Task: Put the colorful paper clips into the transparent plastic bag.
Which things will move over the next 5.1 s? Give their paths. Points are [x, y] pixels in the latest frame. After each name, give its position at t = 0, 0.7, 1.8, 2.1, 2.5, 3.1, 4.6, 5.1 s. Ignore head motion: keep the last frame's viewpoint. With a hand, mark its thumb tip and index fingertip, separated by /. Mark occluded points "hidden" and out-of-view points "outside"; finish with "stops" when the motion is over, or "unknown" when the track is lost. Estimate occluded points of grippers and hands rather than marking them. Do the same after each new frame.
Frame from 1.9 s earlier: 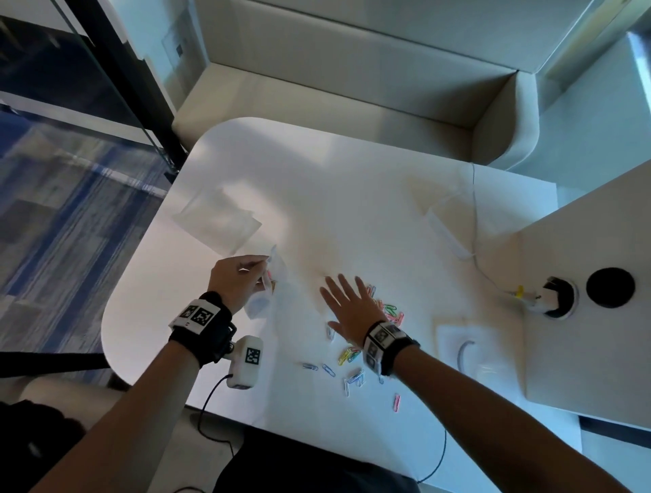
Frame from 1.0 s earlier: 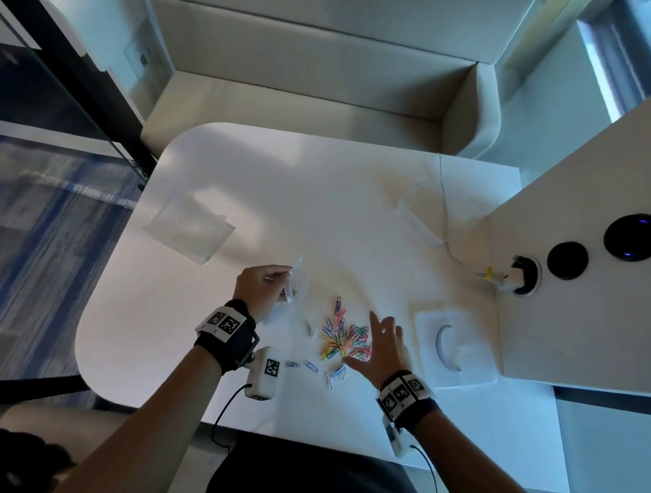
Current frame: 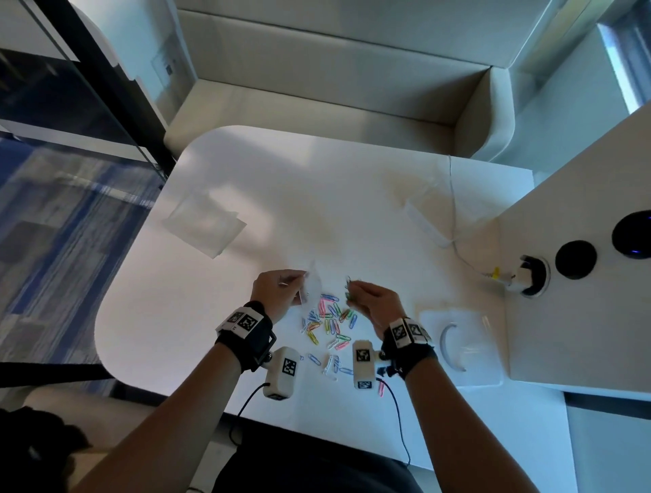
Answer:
transparent zip bag: [308, 290] [296, 282] [283, 287] [290, 286] [303, 282] [296, 280] [299, 291] [296, 291]
left hand: [299, 280]/[305, 279] [284, 271]/[291, 271] [274, 268]/[280, 264] [288, 272]/[292, 268] [302, 271]/[307, 271] [290, 263]/[298, 262] [291, 275]/[295, 269] [288, 275]/[292, 271]
right hand: [350, 289]/[349, 286] [327, 275]/[316, 263] [355, 337]/[339, 324] [356, 291]/[362, 296] [306, 275]/[305, 272] [341, 271]/[332, 262] [364, 354]/[388, 316] [362, 330]/[371, 307]

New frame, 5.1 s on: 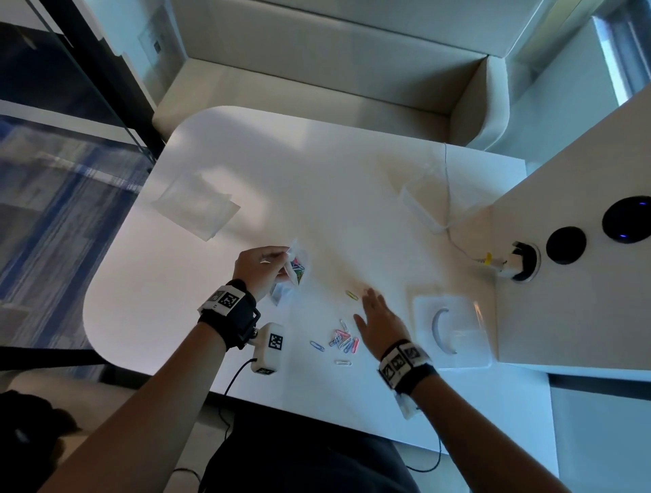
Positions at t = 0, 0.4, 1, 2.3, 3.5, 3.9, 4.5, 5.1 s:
transparent zip bag: [292, 273] [291, 272] [291, 274] [305, 273] [303, 275] [306, 275] [310, 275] [312, 272]
colorful paper clips: [344, 341] [344, 341] [335, 322] [340, 297] [357, 304] [364, 299] [360, 307] [355, 316]
left hand: [284, 257]/[288, 253] [283, 257]/[290, 252] [283, 258]/[290, 253] [295, 259]/[303, 254] [295, 261]/[301, 256] [300, 259]/[306, 255] [307, 261]/[311, 258] [308, 264]/[312, 262]
right hand: [356, 313]/[366, 291] [348, 365]/[386, 307] [330, 328]/[332, 319] [325, 308]/[348, 278] [341, 332]/[335, 323] [321, 338]/[319, 301] [367, 350]/[347, 321] [357, 301]/[356, 296]

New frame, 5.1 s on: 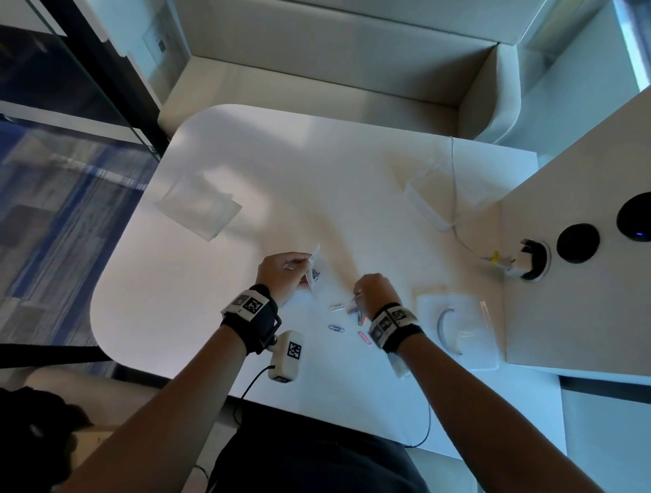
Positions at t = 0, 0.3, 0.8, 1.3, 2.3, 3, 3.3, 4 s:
colorful paper clips: [356, 317] [349, 317] [349, 317] [355, 314] [333, 320] stops
right hand: [360, 300]/[359, 296] [345, 273]/[345, 268] [355, 289]/[355, 275] [351, 324]/[355, 309] [349, 302]/[343, 298] [317, 269]/[319, 265] [370, 265]/[366, 248] [374, 320]/[365, 316]

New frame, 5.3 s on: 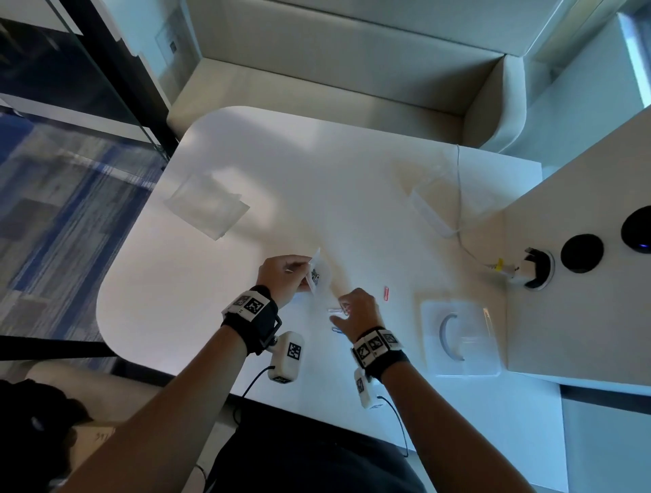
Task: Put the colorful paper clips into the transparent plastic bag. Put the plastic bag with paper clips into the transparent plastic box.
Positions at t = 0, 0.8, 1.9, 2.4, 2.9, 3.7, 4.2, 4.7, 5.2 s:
transparent zip bag: [316, 274] [313, 278] [312, 274] [311, 275] [303, 273] [304, 271] [324, 266] [332, 272] [330, 260]
colorful paper clips: [340, 313] [322, 318] [313, 275] [312, 276] [305, 274] [305, 272] [324, 271] [333, 275] [328, 265]
left hand: [305, 268]/[313, 264] [303, 269]/[306, 265] [302, 263]/[308, 259] [298, 265]/[304, 261] [292, 264]/[299, 260] [298, 258]/[304, 254] [329, 252]/[333, 258] [334, 264]/[336, 260] [321, 265]/[326, 242]
right hand: [334, 320]/[341, 316] [347, 316]/[340, 312] [311, 331]/[316, 311] [334, 332]/[327, 331] [349, 304]/[343, 301] [310, 320]/[323, 322] [336, 261]/[337, 262] [354, 264]/[354, 261] [353, 260]/[358, 262]

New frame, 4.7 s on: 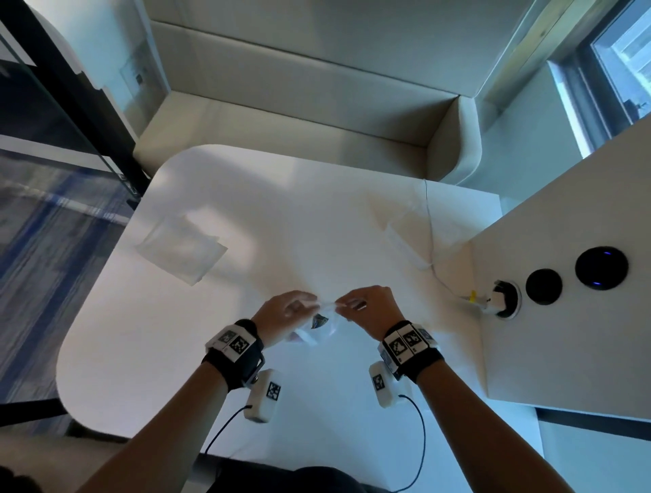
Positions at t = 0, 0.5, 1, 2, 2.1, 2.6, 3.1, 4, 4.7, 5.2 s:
transparent zip bag: [317, 320] [316, 307] [324, 321] [268, 334] stops
colorful paper clips: [318, 322] [313, 312] [298, 322] [270, 341] stops
stack of empty plastic bags: [182, 249] [182, 249] [182, 249] [182, 249] [182, 249] [190, 258] [310, 244] [346, 334] [344, 334] hidden
transparent plastic box: [416, 238] [416, 238] [416, 238] [416, 238] [416, 238] [396, 255] [349, 308] [357, 334] stops
clear box lid with handle: [443, 368] [443, 368] [443, 368] [443, 368] [443, 368] [443, 368] [443, 368] [443, 368] [446, 376] [408, 318]
left hand: [319, 311]/[320, 304] [306, 311]/[309, 287] [335, 310]/[335, 310] [238, 296]/[236, 295] [226, 290]/[221, 286] [203, 292]/[201, 284] [296, 257]/[295, 242] [335, 337]/[338, 336] [428, 370]/[433, 332] [380, 314]/[377, 294]
right hand: [339, 308]/[338, 305] [337, 305]/[342, 306] [334, 317]/[339, 318] [326, 311]/[321, 309] [350, 296]/[348, 289] [404, 264]/[409, 251] [361, 344]/[359, 346] [367, 339]/[366, 330] [441, 384]/[477, 382] [430, 334]/[443, 313]

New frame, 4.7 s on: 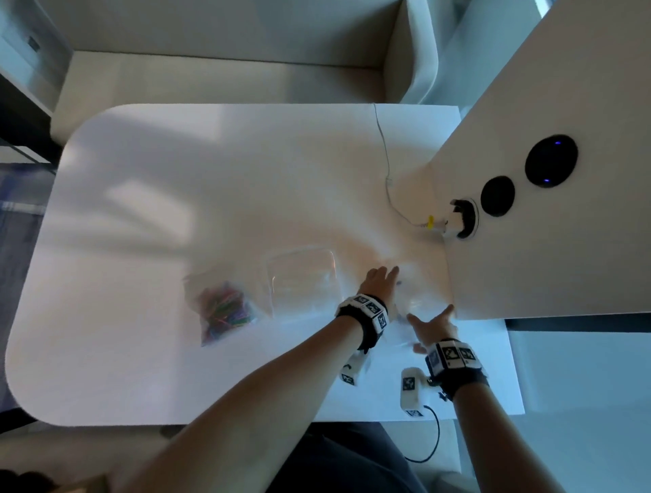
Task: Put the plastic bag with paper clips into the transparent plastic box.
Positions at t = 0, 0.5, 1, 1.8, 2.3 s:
clear box lid with handle: [412, 307] [362, 258] [306, 278] [313, 283] [312, 281]
left hand: [392, 305]/[394, 267] [327, 259]/[323, 239] [274, 291]/[266, 276] [278, 282]/[269, 282] [281, 282]/[276, 286]
right hand: [408, 316]/[445, 307] [389, 269]/[400, 246] [344, 266]/[340, 247] [345, 282]/[352, 268] [346, 278]/[351, 280]

